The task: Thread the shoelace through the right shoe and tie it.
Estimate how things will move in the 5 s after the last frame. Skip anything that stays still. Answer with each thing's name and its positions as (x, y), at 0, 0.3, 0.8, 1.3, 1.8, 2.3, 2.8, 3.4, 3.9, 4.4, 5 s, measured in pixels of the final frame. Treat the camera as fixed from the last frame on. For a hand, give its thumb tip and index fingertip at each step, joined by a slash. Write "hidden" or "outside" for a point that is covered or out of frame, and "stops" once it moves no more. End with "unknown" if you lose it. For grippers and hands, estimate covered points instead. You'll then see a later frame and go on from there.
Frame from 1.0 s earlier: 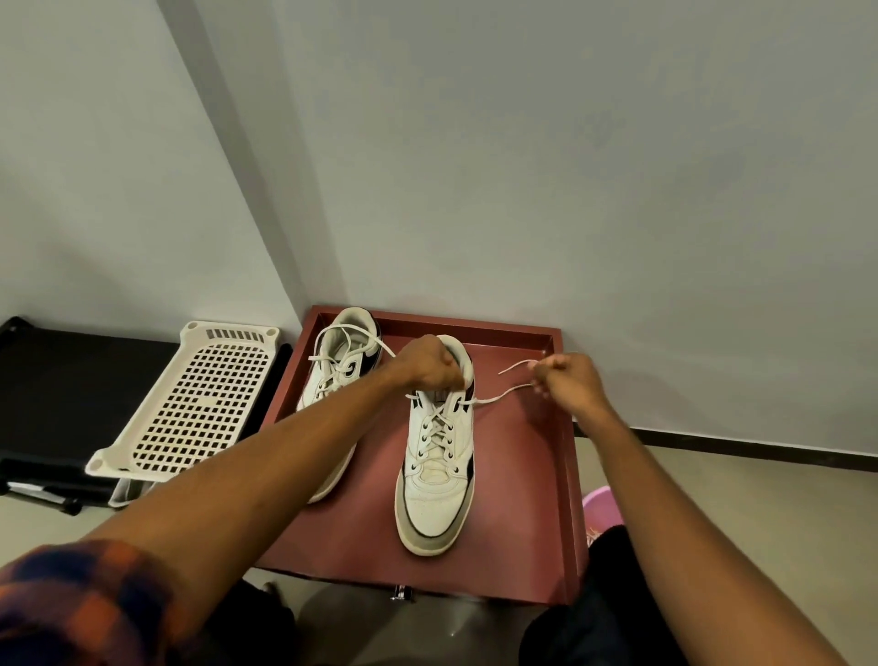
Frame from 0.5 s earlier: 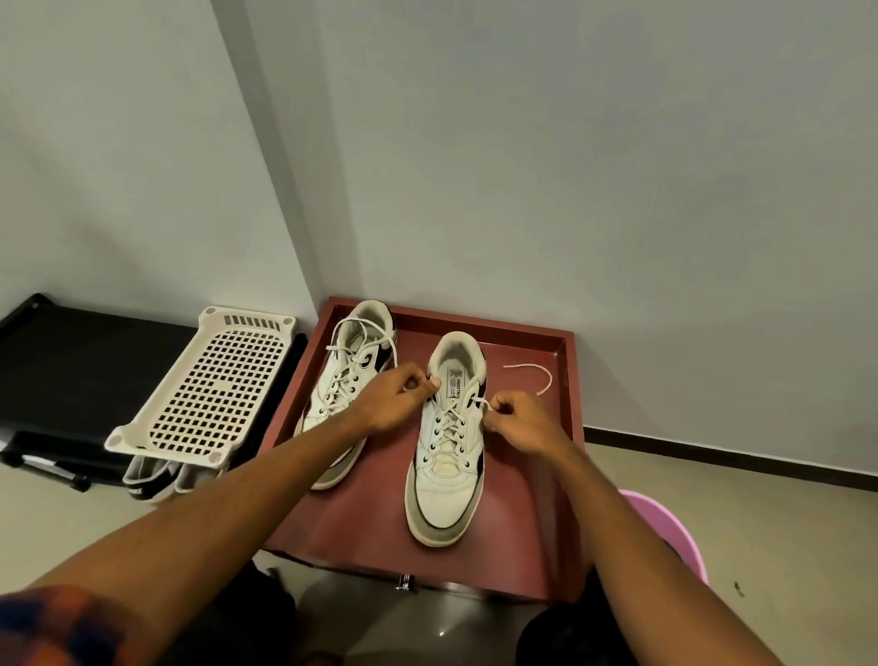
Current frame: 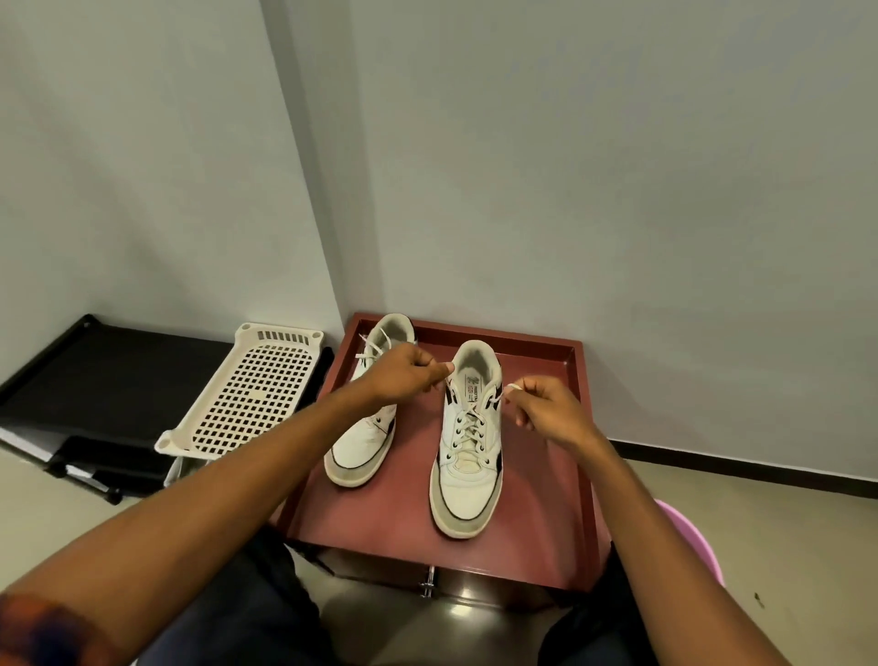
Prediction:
white sneaker: (468, 442) (468, 442) (468, 442) (468, 442) (468, 442) (468, 442) (468, 442) (467, 442) (467, 436) (474, 432) (349, 393)
white shoelace: (472, 415) (480, 391) (484, 379) (474, 398) (473, 397) (471, 396) (469, 395) (471, 415) (468, 413) (473, 410) (337, 373)
left hand: (453, 366)/(436, 390) (488, 338)/(486, 356) (494, 308)/(495, 316) (457, 369)/(457, 376) (464, 369)/(463, 363) (463, 375)/(458, 366) (459, 357)/(471, 353) (477, 410)/(468, 384) (487, 438)/(460, 392) (511, 457)/(442, 400) (376, 427)/(327, 356)
right hand: (509, 389)/(506, 406) (510, 345)/(497, 364) (495, 323)/(489, 328) (471, 369)/(473, 369) (469, 402)/(486, 378) (482, 357)/(477, 357) (481, 386)/(481, 377) (468, 388)/(471, 394) (471, 386)/(463, 394) (499, 431)/(495, 453) (397, 396)/(410, 390)

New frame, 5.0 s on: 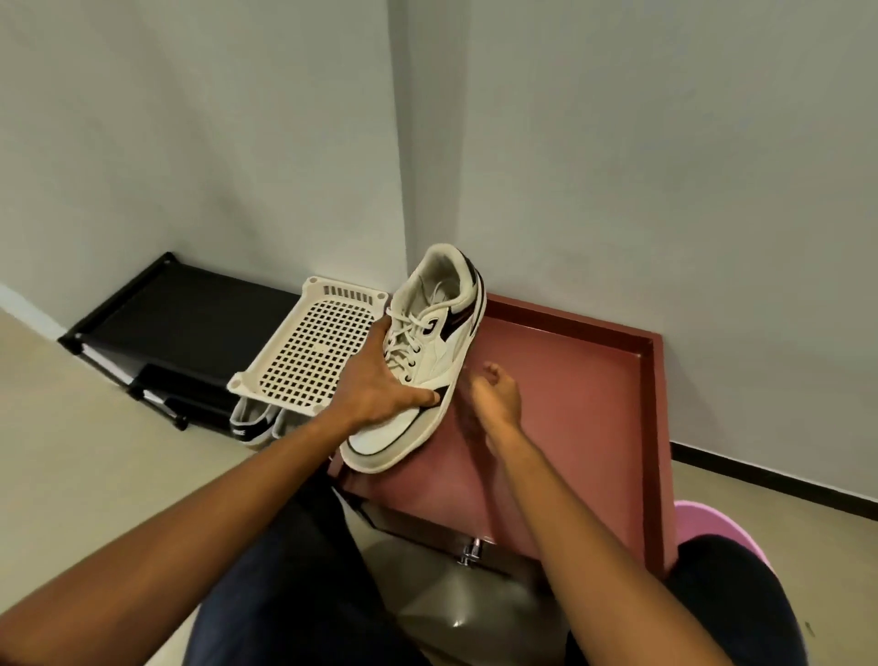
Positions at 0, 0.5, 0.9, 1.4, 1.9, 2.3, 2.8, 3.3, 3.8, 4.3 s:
white sneaker: (417, 360) (363, 350) (451, 389) (494, 402) (521, 404) (521, 404) (517, 403) (487, 403) (190, 305) (200, 302)
white sneaker: (439, 365) (443, 370) (543, 421) (564, 428) (465, 367) (447, 398) (452, 393) (406, 394) (105, 302) (150, 300)
white shoelace: (407, 338) (358, 329) (454, 365) (500, 380) (513, 377) (523, 374) (522, 387) (494, 378) (201, 281) (204, 289)
left hand: (440, 397)/(394, 319) (389, 381)/(339, 311) (477, 419)/(432, 351) (529, 430)/(479, 365) (437, 344)/(440, 348) (446, 389)/(438, 386) (486, 408)/(420, 364) (436, 416)/(388, 372) (141, 313)/(113, 297) (168, 314)/(153, 299)
right hand: (460, 367)/(470, 362) (433, 375)/(482, 343) (522, 419)/(576, 394) (554, 425)/(586, 418) (469, 358)/(491, 356) (478, 383)/(495, 375) (481, 402)/(558, 389) (442, 405)/(519, 382) (149, 311)/(249, 282) (170, 312)/(246, 287)

